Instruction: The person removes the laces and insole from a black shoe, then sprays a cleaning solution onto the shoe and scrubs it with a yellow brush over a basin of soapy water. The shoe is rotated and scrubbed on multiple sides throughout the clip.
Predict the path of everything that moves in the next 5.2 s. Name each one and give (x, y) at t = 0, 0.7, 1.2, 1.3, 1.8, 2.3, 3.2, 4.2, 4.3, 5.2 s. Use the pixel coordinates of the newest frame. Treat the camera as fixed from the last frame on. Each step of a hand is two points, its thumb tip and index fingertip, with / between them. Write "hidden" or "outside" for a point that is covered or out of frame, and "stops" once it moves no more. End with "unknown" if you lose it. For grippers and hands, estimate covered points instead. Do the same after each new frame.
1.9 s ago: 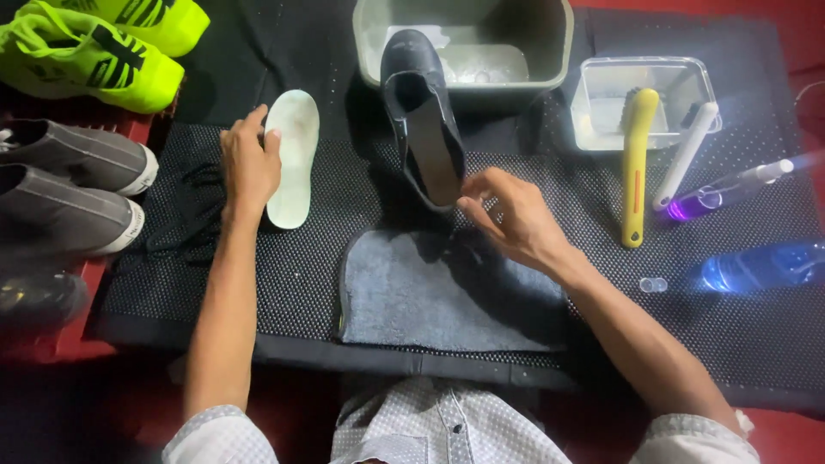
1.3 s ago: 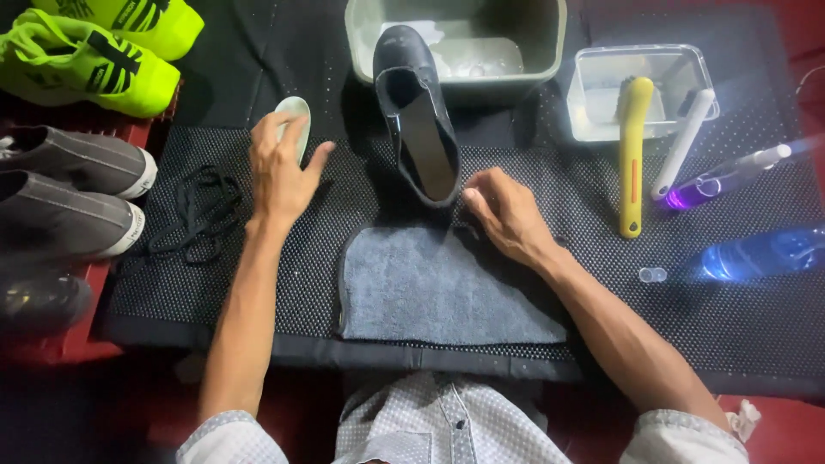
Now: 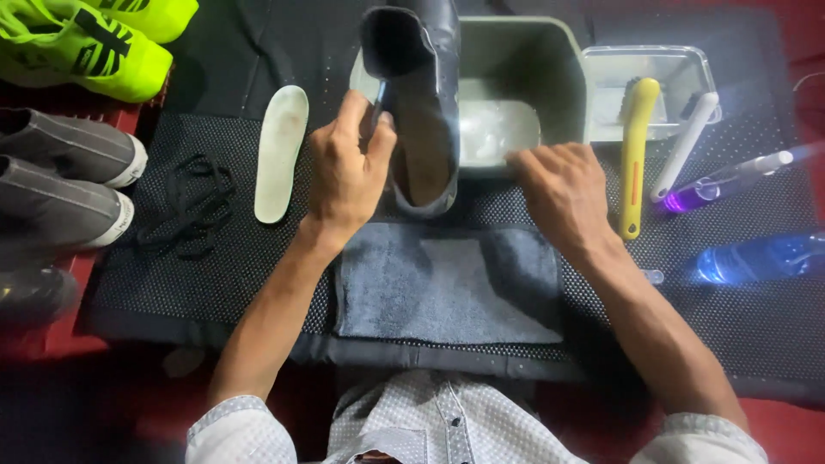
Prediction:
black shoe: (418, 103) (457, 110) (470, 101) stops
white insole: (280, 153) (280, 153) (280, 153) (280, 153) (280, 153) (280, 153) (280, 153) hidden hidden (312, 135)
blue-grey towel: (449, 284) (449, 284) (449, 284) (449, 284) (449, 284) (453, 282) (252, 253) (252, 244) stops
left hand: (384, 117)/(371, 133) (426, 76)/(413, 88) (455, 60)/(435, 85) (445, 58)/(428, 76) (378, 255)/(367, 219) (372, 260)/(358, 250) (184, 297)/(149, 291) unknown
right hand: (536, 154)/(516, 167) (514, 246)/(516, 219) (513, 255)/(518, 219) (517, 253)/(524, 216) (537, 272)/(536, 241) (540, 275)/(530, 215) (303, 137)/(265, 100) (425, 254)/(412, 236) (425, 254)/(412, 238) (497, 202)/(492, 183)

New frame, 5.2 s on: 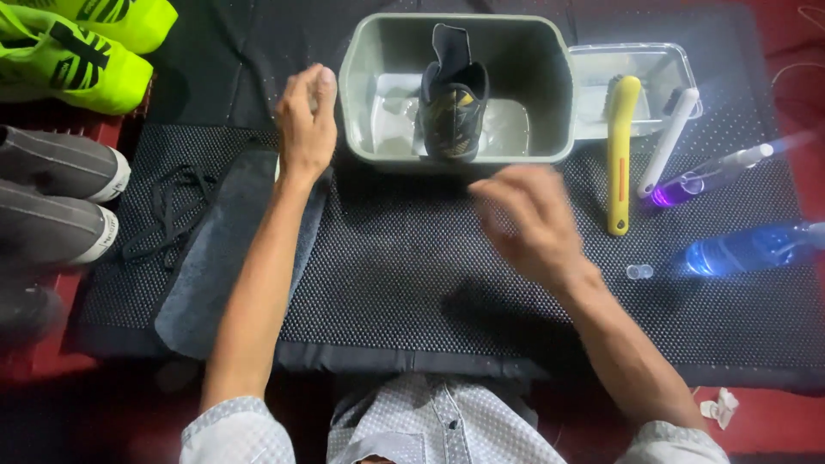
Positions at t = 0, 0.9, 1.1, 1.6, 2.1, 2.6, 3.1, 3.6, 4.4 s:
black shoe: (454, 103) (454, 103) (454, 103) (439, 233) (460, 134) (436, 166) (427, 163) stops
grey-green plastic basin: (458, 90) (459, 185) (456, 215) stops
blue spray bottle: (753, 249) (753, 249) (753, 249) (753, 249) (753, 249) (753, 249) (753, 249) (743, 265) (530, 344)
left hand: (325, 75)/(330, 76) (354, 216)/(328, 160) (344, 231)/(296, 172) (436, 204)/(402, 225) (428, 172)/(441, 149) (441, 188)/(422, 88) (427, 186)/(393, 85) (421, 186)/(393, 93) (420, 182)/(391, 87)
right hand: (482, 203)/(476, 185) (537, 242)/(573, 268) (546, 253)/(579, 270) (548, 186)/(555, 209) (522, 197)/(530, 160) (475, 234)/(471, 181) unknown

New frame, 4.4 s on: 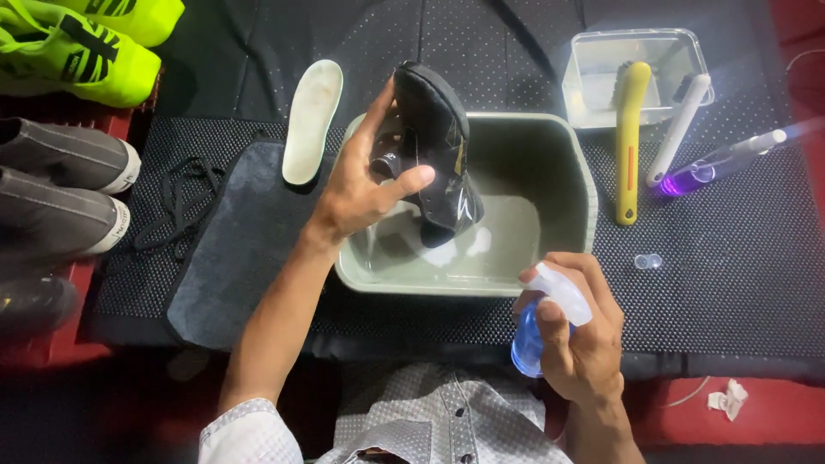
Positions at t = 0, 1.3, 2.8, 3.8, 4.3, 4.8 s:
black shoe: (434, 152) (433, 149) (423, 145) (408, 150) stops
blue spray bottle: (539, 330) (571, 345) (770, 266) stops
yellow brush: (630, 142) (630, 142) (630, 142) (642, 92) (492, 154) (505, 170)
left hand: (429, 169)/(400, 74) (423, 166)/(399, 78) (421, 170)/(377, 61) (420, 172)/(373, 67) (421, 169)/(372, 59) (398, 126)/(376, 60)
right hand: (548, 310)/(524, 278) (594, 332)/(559, 296) (785, 297)/(807, 279) (634, 132)/(640, 89) (518, 196)/(502, 134) (520, 200)/(477, 160)

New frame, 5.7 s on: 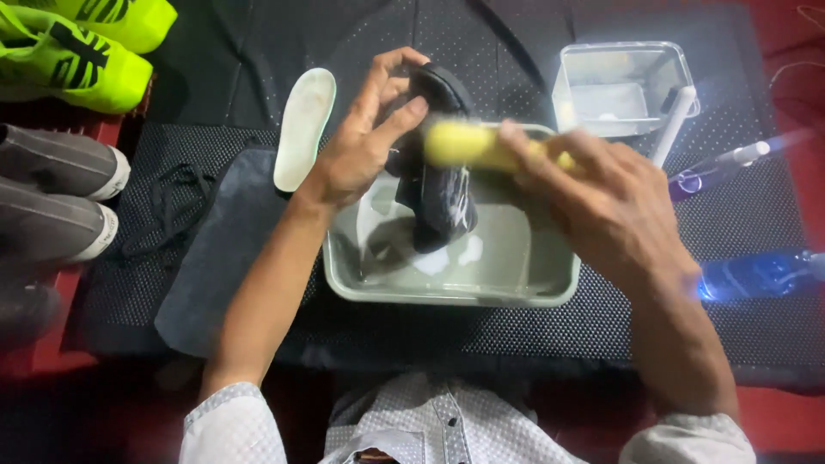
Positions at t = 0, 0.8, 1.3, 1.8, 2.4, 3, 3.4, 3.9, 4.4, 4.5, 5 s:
black shoe: (438, 160) (443, 163) (449, 166) (453, 172) (441, 172) (436, 163) (435, 160) (435, 167) (432, 167) (440, 171) (443, 174)
yellow brush: (503, 148) (511, 179) (514, 191) (512, 139) (509, 187) (502, 199) (504, 192) (508, 204) (511, 197) (518, 158) (498, 132)
left hand: (425, 107)/(424, 69) (421, 116)/(428, 73) (426, 126)/(433, 79) (422, 131)/(428, 78) (450, 195)/(427, 88) (451, 189)/(419, 77) (448, 183)/(423, 75) (452, 196)/(437, 90) (452, 192)/(427, 83) (456, 193)/(430, 86) (458, 198)/(429, 97)
right hand: (522, 193)/(500, 153) (541, 206)/(510, 161) (535, 199)/(506, 152) (518, 184)/(512, 128) (518, 221)/(527, 170) (509, 237)/(517, 202) (511, 233)/(516, 195) (524, 240)/(528, 205) (535, 232)/(533, 199) (537, 208)/(540, 168) (531, 182)/(521, 138)

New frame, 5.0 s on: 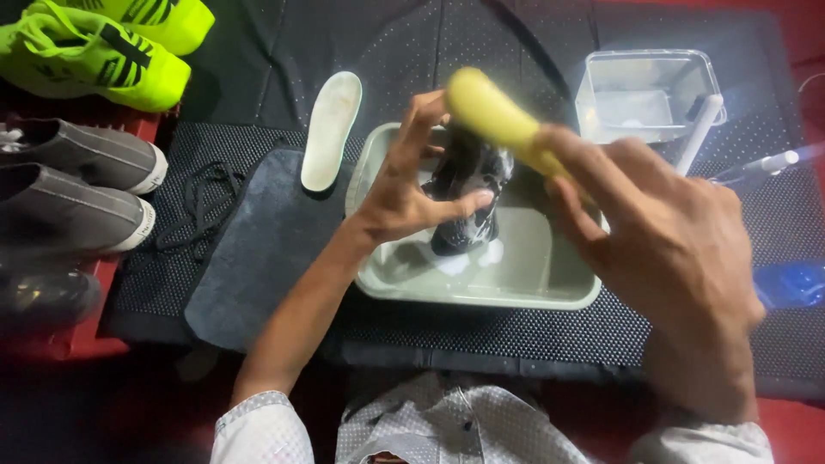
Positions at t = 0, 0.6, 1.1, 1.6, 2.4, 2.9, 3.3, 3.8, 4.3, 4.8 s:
black shoe: (469, 178) (470, 178) (456, 166) (455, 166) (449, 159) (453, 162) (459, 161) (456, 160) (458, 170) (462, 173)
yellow brush: (531, 137) (576, 161) (546, 175) (538, 176) (535, 188) (539, 176) (510, 190) (505, 227) (496, 214) (498, 201)
left hand: (483, 201)/(459, 103) (484, 202)/(472, 107) (463, 178)/(449, 76) (447, 173)/(444, 78) (446, 167)/(435, 72) (444, 168)/(436, 73) (449, 147)/(442, 73) (456, 149)/(442, 78) (443, 133)/(442, 91) (449, 138)/(447, 91)
right hand: (557, 186)/(549, 143) (601, 188)/(595, 152) (572, 193)/(558, 160) (563, 195)/(546, 168) (561, 216)/(538, 173) (562, 204)/(545, 168) (539, 206)/(514, 184) (521, 270)/(494, 214) (527, 238)/(492, 208) (531, 222)/(503, 194)

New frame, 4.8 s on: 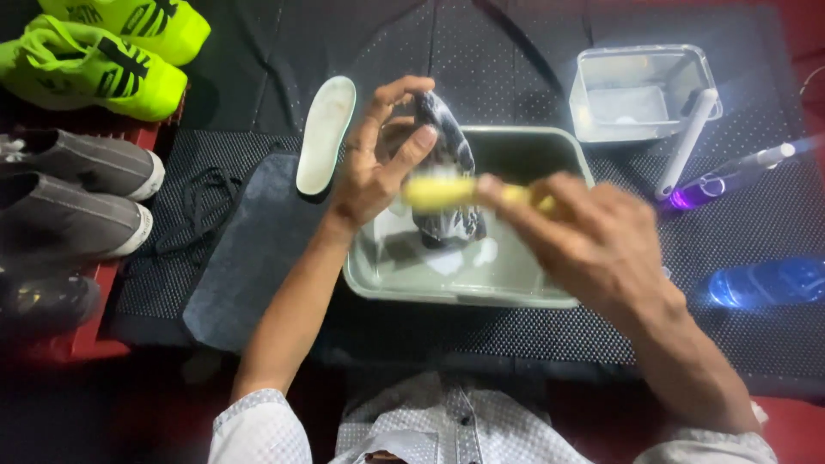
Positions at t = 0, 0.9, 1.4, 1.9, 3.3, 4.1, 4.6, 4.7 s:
yellow brush: (485, 195) (515, 219) (517, 178) (517, 193) (522, 217) (493, 192) (497, 235) (510, 181)
right hand: (520, 215)/(489, 187) (542, 226)/(506, 199) (547, 204)/(521, 172) (550, 201)/(524, 172) (546, 229)/(516, 198) (523, 218)/(503, 187) (529, 238)/(494, 202) (541, 206)/(524, 172)

